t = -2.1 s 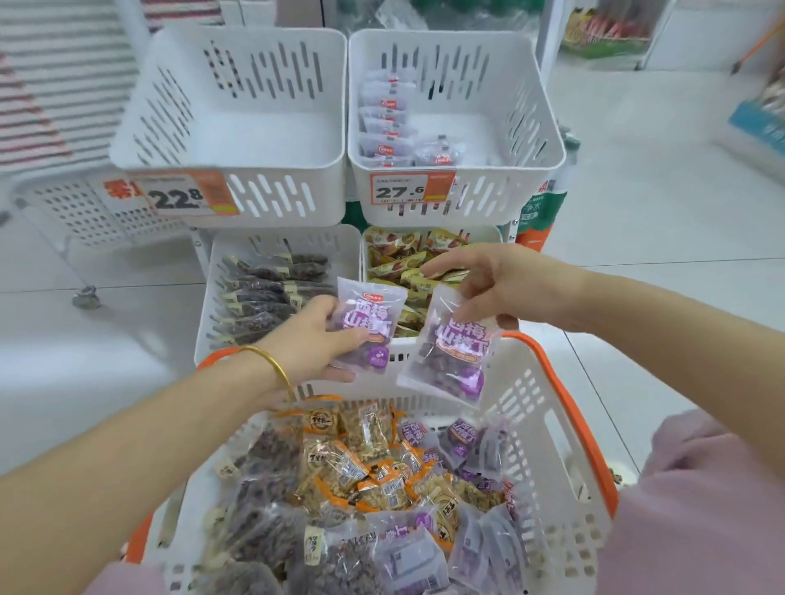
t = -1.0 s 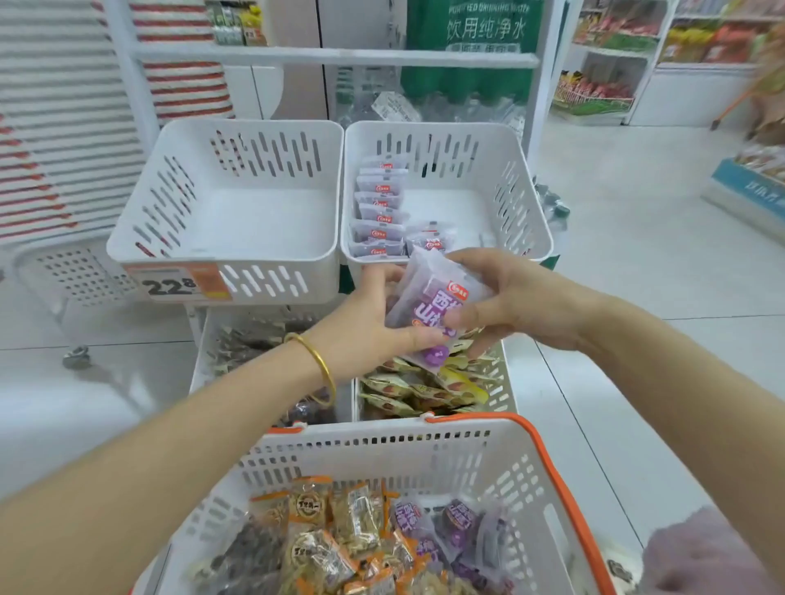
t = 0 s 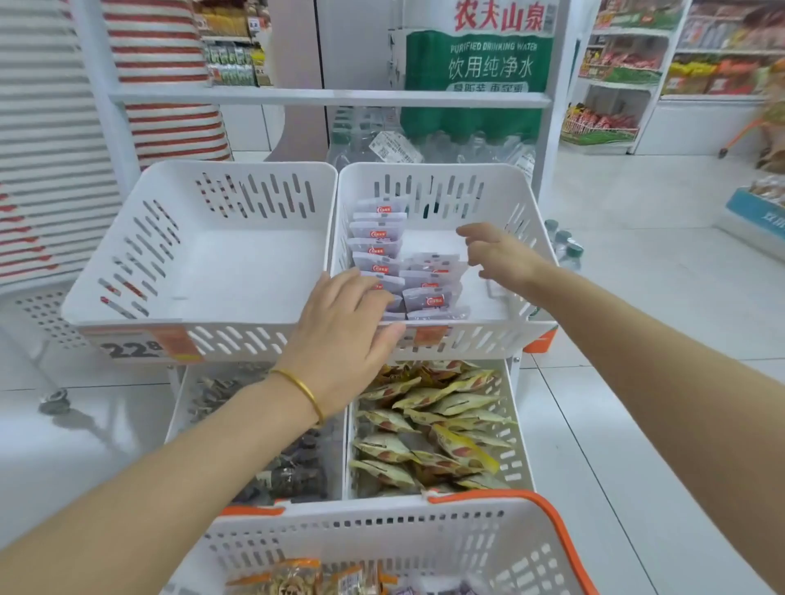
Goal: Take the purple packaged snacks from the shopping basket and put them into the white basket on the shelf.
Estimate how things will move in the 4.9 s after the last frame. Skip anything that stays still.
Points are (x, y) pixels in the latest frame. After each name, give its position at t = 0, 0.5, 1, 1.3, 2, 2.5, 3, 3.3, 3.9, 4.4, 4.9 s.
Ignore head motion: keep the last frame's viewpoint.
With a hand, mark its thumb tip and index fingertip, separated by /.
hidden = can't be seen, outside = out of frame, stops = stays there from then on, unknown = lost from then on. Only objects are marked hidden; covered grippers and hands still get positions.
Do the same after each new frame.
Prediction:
purple snack packet: outside outside outside outside outside outside outside (313, 553) (337, 538) (343, 525) (401, 457)
purple snack packet: outside outside outside outside outside outside outside (370, 590) outside (372, 572) (405, 484)
left hand: (401, 317)/(390, 298) outside outside outside outside outside/(344, 524) (315, 573)/(322, 578) (317, 525)/(333, 526) (362, 581)/(362, 510) outside/(394, 490) (404, 523)/(387, 427)
right hand: (472, 251)/(456, 228) (506, 589)/(463, 562) outside outside outside outside (448, 576)/(428, 551) (440, 574)/(389, 574) (399, 558)/(392, 527) (382, 533)/(395, 500) (423, 502)/(404, 412)

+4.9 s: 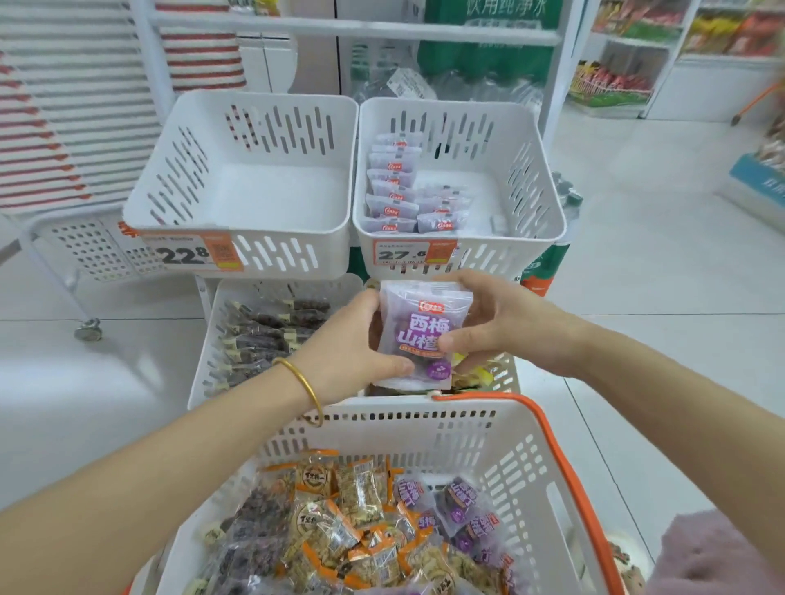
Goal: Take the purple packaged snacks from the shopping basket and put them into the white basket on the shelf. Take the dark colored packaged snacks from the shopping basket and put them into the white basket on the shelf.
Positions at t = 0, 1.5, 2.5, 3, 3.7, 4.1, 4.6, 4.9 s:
purple snack packet: (420, 321) (436, 182) stops
purple snack packet: (423, 337) (434, 174) stops
clear packet of dark snacks: outside outside (328, 550) (308, 516) (325, 504) (323, 520) (337, 485) (373, 466)
clear packet of dark snacks: hidden hidden hidden (253, 592) outside (286, 567) (315, 502) (358, 475)
left hand: (421, 370)/(407, 308) (299, 512)/(308, 486) (284, 540)/(283, 494) (275, 520)/(278, 507) (286, 550)/(279, 554) (297, 492)/(291, 498) (282, 406)/(284, 400) (285, 416)/(302, 380)
right hand: (437, 350)/(422, 292) (375, 448)/(348, 439) (355, 526)/(350, 517) (328, 496)/(328, 480) (323, 490)/(328, 465) (302, 468)/(301, 482) (331, 495)/(333, 443) (372, 470)/(384, 432)

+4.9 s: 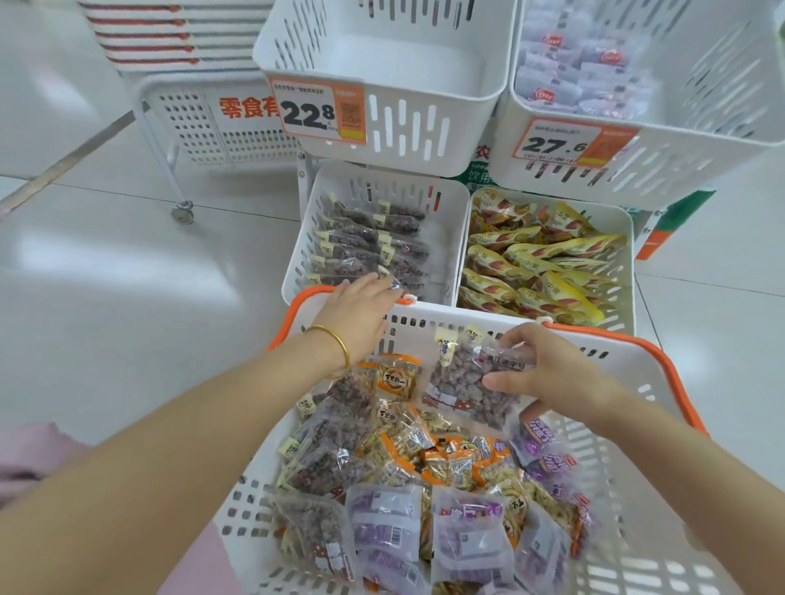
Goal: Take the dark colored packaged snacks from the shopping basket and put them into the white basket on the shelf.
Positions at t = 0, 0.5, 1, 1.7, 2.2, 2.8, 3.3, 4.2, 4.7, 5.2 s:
clear packet of dark snacks: (487, 374) (481, 270) (403, 220) (409, 191) (407, 192) (403, 196) (355, 190) stops
clear packet of dark snacks: (466, 380) (458, 275) (379, 225) (355, 185) (361, 191) (357, 196) (354, 207) stops
left hand: (382, 314)/(402, 282) (437, 284)/(426, 256) (383, 240)/(366, 207) (352, 198)/(351, 179) (357, 204)/(368, 177) (347, 211)/(348, 206) (330, 240)/(345, 227) (355, 223)/(354, 204) (361, 225)/(363, 199) (365, 227)/(366, 191)
right hand: (481, 379)/(493, 346) (468, 276)/(486, 246) (399, 246)/(410, 209) (433, 197)/(432, 182) (433, 196)/(428, 181) (430, 203)/(424, 187) (379, 191)/(373, 180) (421, 213)/(415, 208) (419, 204)/(415, 204) (418, 210)/(412, 209)

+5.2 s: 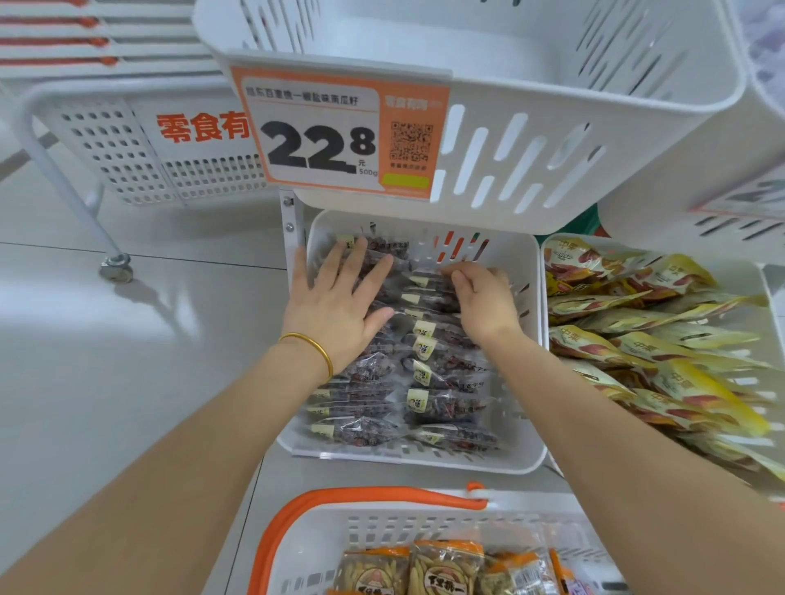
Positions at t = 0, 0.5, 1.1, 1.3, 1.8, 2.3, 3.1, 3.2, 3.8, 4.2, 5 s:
clear packet of dark snacks: hidden hidden outside outside outside outside (402, 580) (416, 569) (537, 389) (528, 384) (522, 395)
clear packet of dark snacks: hidden hidden outside outside outside outside (432, 487) (449, 491) (553, 361) (539, 349) (551, 357)
left hand: (392, 303)/(386, 247) (394, 306)/(384, 255) (405, 372)/(391, 307) outside/(361, 538) outside outside outside/(430, 565) outside (494, 360)/(477, 323) (525, 384)/(522, 320) (519, 401)/(534, 359)
right hand: (462, 269)/(447, 264) (415, 306)/(451, 268) (491, 400)/(497, 327) outside/(437, 580) outside outside outside outside (606, 386)/(652, 329) (542, 377)/(605, 331) (562, 379)/(607, 330)

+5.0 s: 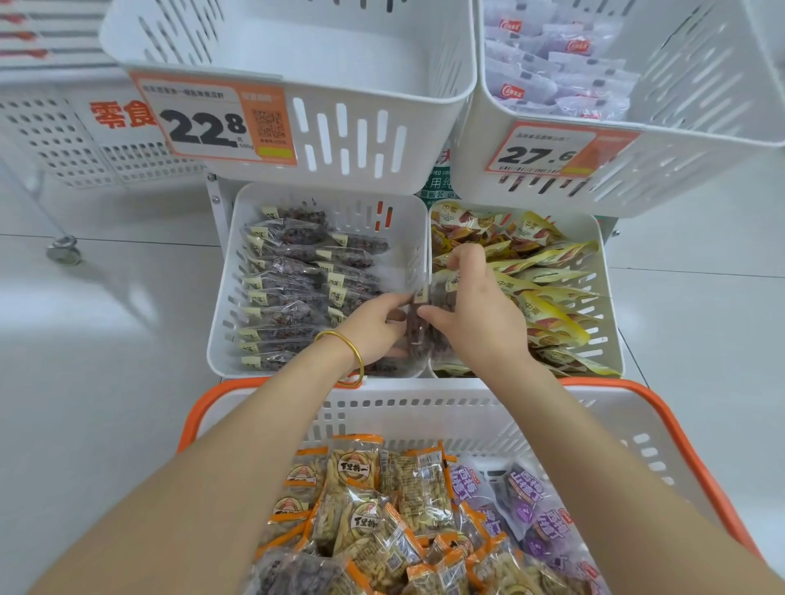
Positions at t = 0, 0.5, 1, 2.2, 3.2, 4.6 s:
clear packet of dark snacks: (444, 301) (450, 282) (410, 275) (404, 278) stops
clear packet of dark snacks: (298, 575) (298, 575) (298, 575) (298, 575) (298, 575) (402, 354)
clear packet of dark snacks: hidden hidden hidden hidden outside (365, 371)
left hand: (401, 327)/(418, 297) (371, 310)/(391, 295) (360, 322)/(368, 268) (357, 338)/(352, 312) (254, 527)/(274, 502) (374, 369)/(366, 313)
right hand: (421, 302)/(450, 263) (451, 290)/(467, 244) (407, 262)/(410, 231) (377, 310)/(403, 275) outside (383, 406)/(405, 360)

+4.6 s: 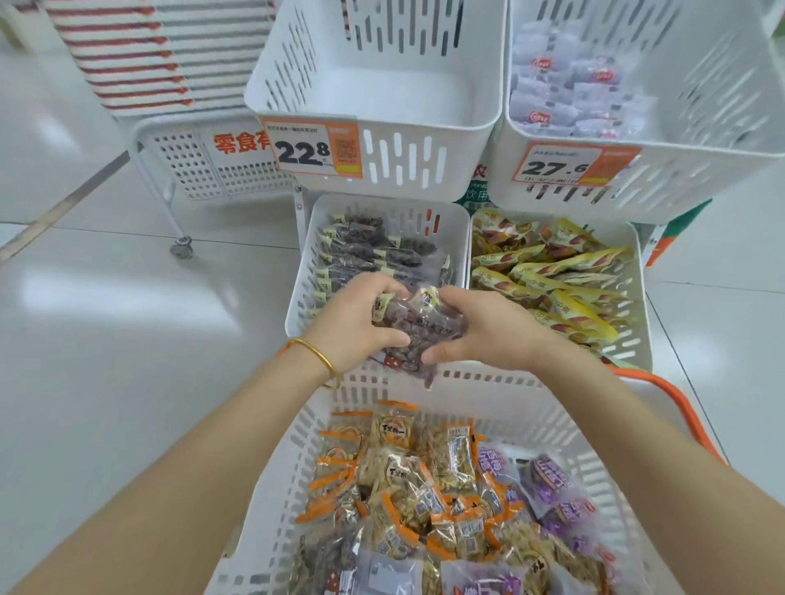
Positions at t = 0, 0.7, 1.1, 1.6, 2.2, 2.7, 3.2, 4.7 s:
clear packet of dark snacks: (434, 321) (431, 228) (419, 219) stops
clear packet of dark snacks: (405, 334) (391, 252) (385, 264) (388, 264) (457, 249) (461, 253) (452, 250) (449, 245)
left hand: (412, 331)/(408, 289) (367, 246)/(355, 245) (361, 260)/(353, 259) (366, 260)/(358, 257) (402, 253)/(399, 227) (408, 278)/(417, 260) (415, 282)/(425, 251) (398, 244)/(410, 218)
right hand: (416, 358)/(436, 324) (456, 246)/(442, 212) (443, 258)/(436, 226) (427, 245)/(432, 220) (458, 251)/(469, 242) (466, 259)/(482, 238) (458, 260)/(480, 225) (445, 271)/(472, 217)

